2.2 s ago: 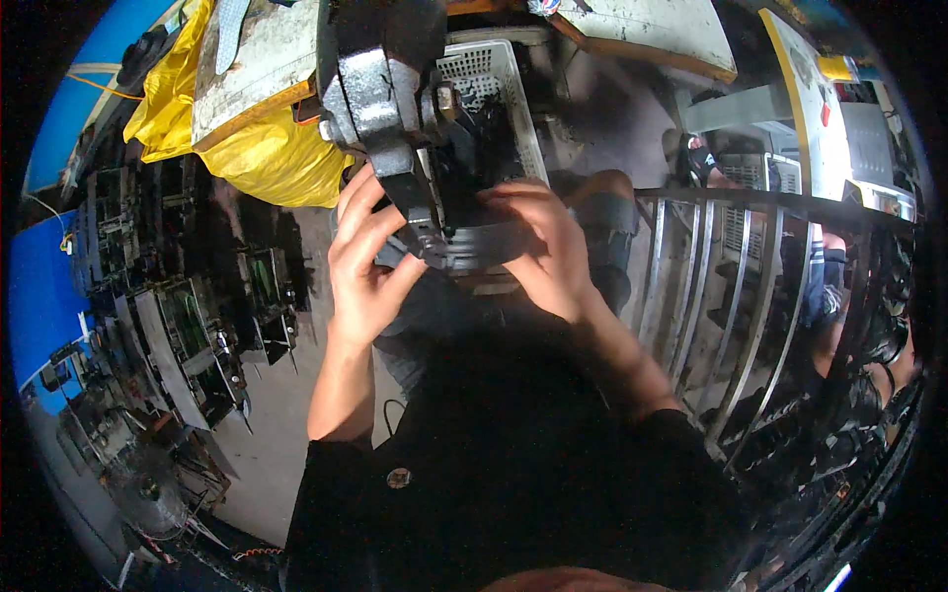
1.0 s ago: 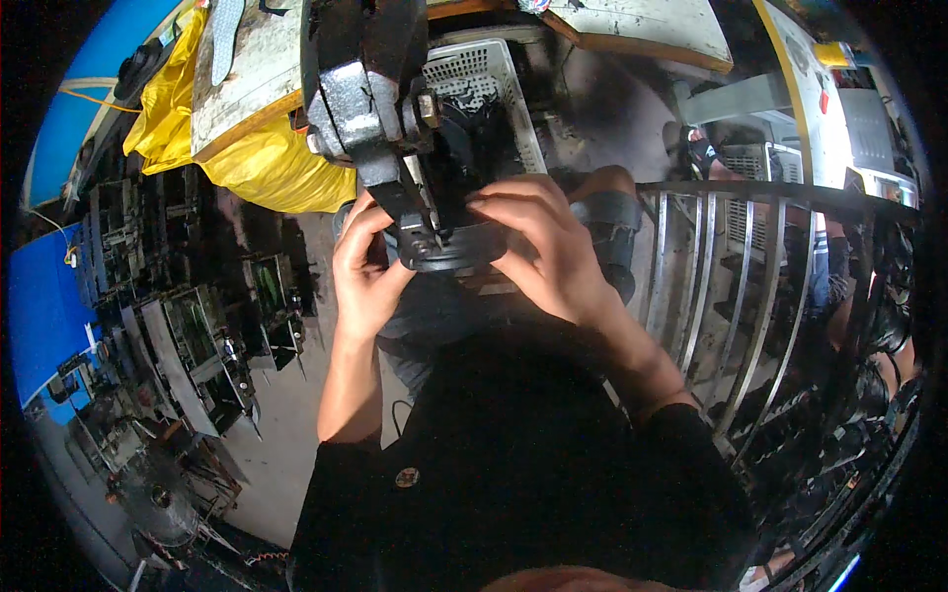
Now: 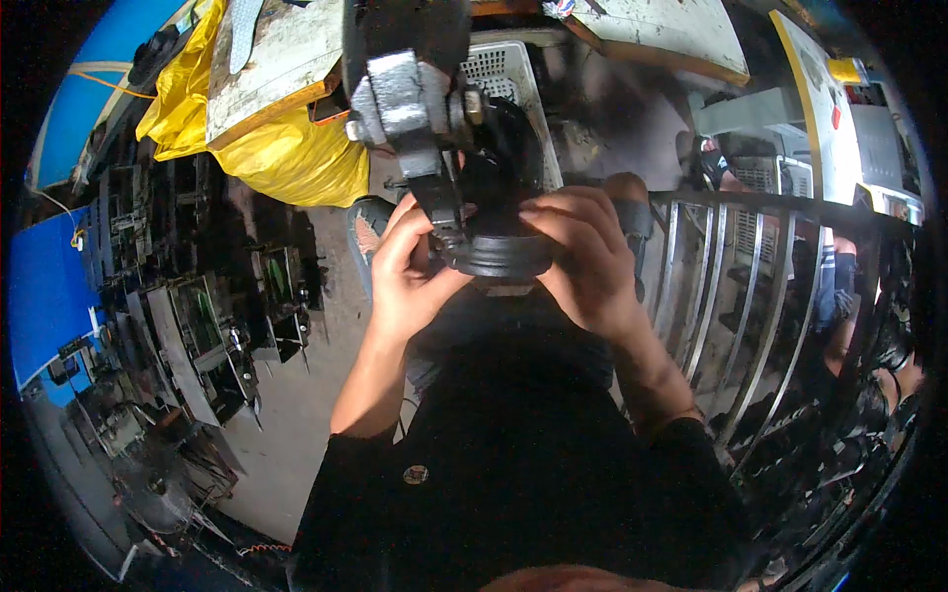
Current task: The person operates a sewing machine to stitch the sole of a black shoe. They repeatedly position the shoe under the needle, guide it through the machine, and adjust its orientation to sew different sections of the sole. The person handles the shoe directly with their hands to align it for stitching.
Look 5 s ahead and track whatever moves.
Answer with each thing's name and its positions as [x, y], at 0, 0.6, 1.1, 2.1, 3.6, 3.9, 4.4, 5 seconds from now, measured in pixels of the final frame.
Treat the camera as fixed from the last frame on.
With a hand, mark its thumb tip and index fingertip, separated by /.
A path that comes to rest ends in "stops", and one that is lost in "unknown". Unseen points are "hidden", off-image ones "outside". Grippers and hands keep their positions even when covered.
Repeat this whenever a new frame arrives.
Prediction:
black sandal: [498, 204] [481, 193] [479, 187] [386, 226] [437, 226] [467, 238] [472, 240] [423, 230]
left hand: [481, 260]/[462, 215] [464, 251]/[437, 213] [457, 249]/[427, 211] [344, 237]/[419, 194] [406, 239]/[426, 214] [380, 262]/[360, 214] [367, 269]/[317, 203] [339, 223]/[422, 177]
right hand: [534, 260]/[530, 214] [524, 258]/[512, 207] [519, 261]/[502, 207] [516, 306]/[504, 290] [493, 317]/[498, 266] [539, 266]/[556, 222] [571, 274]/[575, 206] [508, 301]/[490, 299]

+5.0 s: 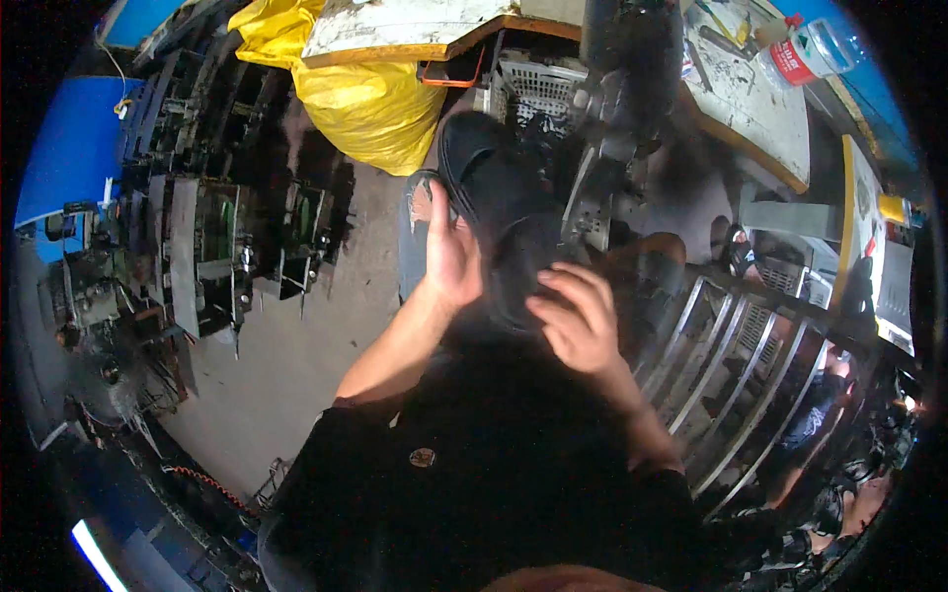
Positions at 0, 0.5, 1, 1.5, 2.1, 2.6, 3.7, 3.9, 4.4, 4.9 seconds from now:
black sandal: [501, 215] [447, 194] [469, 223] [538, 252] [572, 230] [562, 223] [566, 226] [561, 223] [551, 227] [541, 225]
left hand: [421, 178]/[513, 167] [370, 169]/[483, 142] [394, 197]/[502, 182] [531, 288]/[512, 209] [536, 236]/[535, 182] [507, 227]/[508, 168] [544, 248]/[532, 200] [533, 247]/[524, 208] [517, 246]/[505, 204] [517, 243]/[501, 200]
right hand: [552, 307]/[542, 299] [581, 299]/[587, 273] [571, 295]/[574, 272] [559, 279]/[578, 245] [612, 275]/[628, 241] [582, 257]/[599, 223] [582, 261]/[599, 223] [574, 259]/[592, 219] [564, 258]/[578, 218] [558, 255]/[572, 219]

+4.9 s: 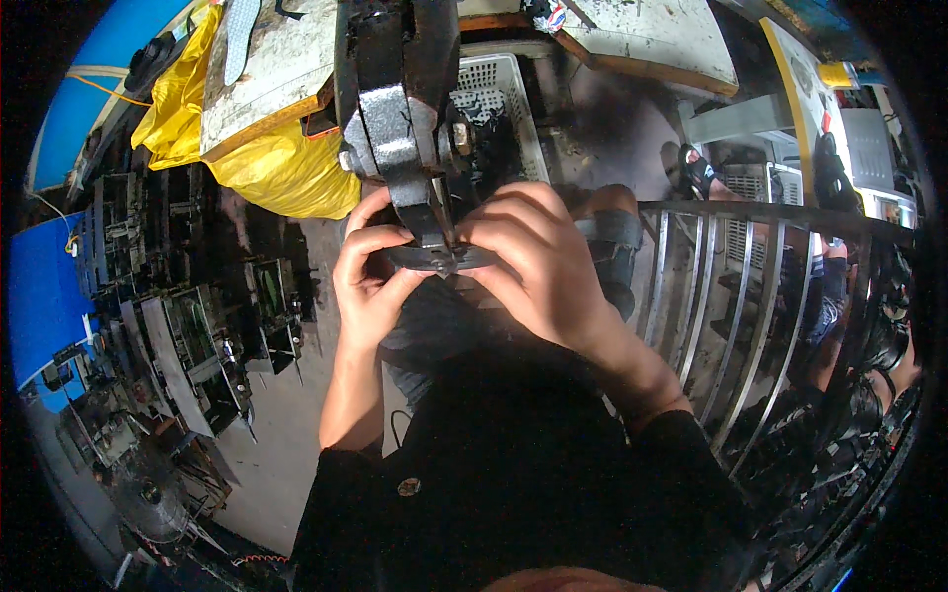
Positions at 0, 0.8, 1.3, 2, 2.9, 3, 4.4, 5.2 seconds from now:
black sandal: [447, 249] [466, 228] [485, 215] [466, 229] [465, 233] [463, 234] [532, 262] [473, 238]
left hand: [436, 270]/[403, 237] [430, 265]/[395, 208] [469, 277]/[453, 235] [445, 274]/[420, 240] [436, 268]/[410, 235] [435, 268]/[409, 235] [456, 199]/[580, 215] [479, 278]/[463, 231]
right hand: [472, 272]/[468, 236] [481, 259]/[494, 209] [484, 255]/[490, 206] [477, 255]/[469, 203] [490, 255]/[457, 203] [489, 256]/[456, 203] [622, 290]/[611, 268] [512, 283]/[511, 244]

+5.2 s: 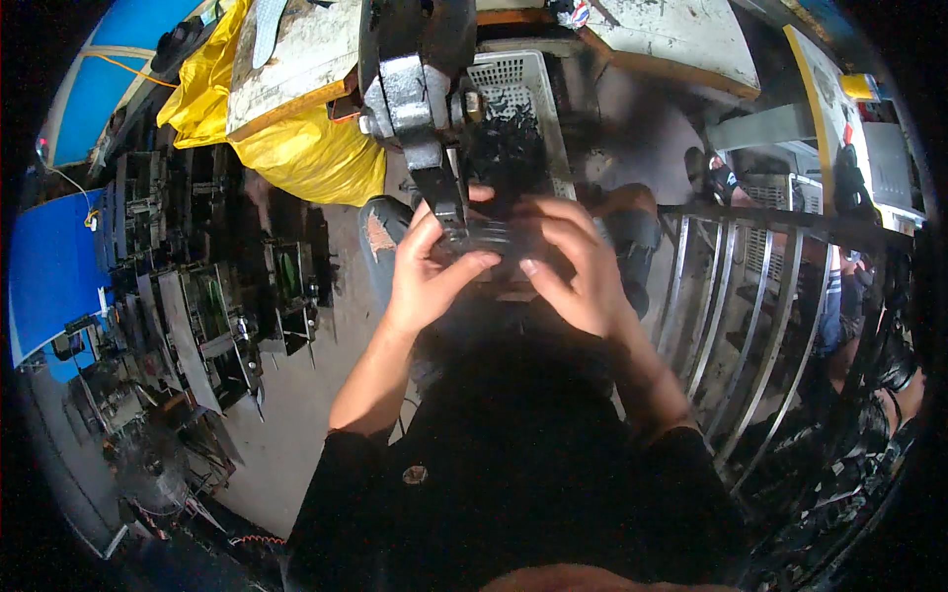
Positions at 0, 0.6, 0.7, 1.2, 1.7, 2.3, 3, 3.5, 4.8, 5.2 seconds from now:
black sandal: [489, 222] [482, 205] [481, 204] [483, 192] [486, 187] [485, 185] [493, 187] [487, 184] [488, 211] [479, 214]
left hand: [493, 263]/[480, 215] [480, 252]/[468, 217] [476, 251]/[460, 220] [473, 246]/[463, 217] [463, 244]/[450, 220] [455, 241]/[444, 218] [486, 249]/[467, 218] [473, 243]/[448, 193] [478, 254]/[453, 203] [461, 250]/[439, 206]
right hand: [526, 269]/[526, 230] [511, 252]/[499, 206] [510, 250]/[496, 205] [515, 251]/[496, 207] [509, 251]/[491, 208] [505, 250]/[488, 205] [519, 252]/[504, 207] [509, 249]/[492, 207] [509, 247]/[521, 207] [500, 247]/[503, 207]

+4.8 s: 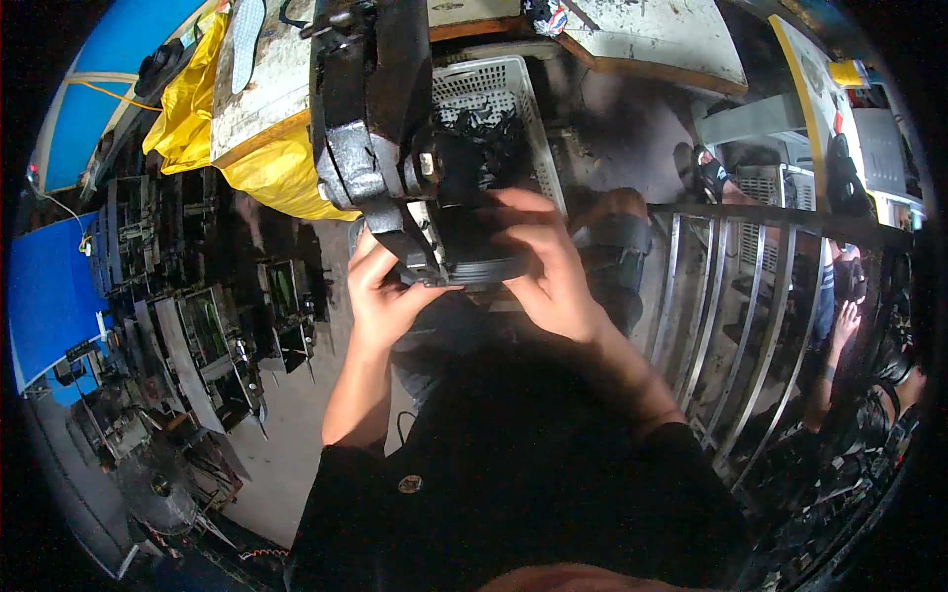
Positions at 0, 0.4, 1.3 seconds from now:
left hand: [463, 279]/[435, 230] [446, 276]/[422, 233] [481, 284]/[458, 213]

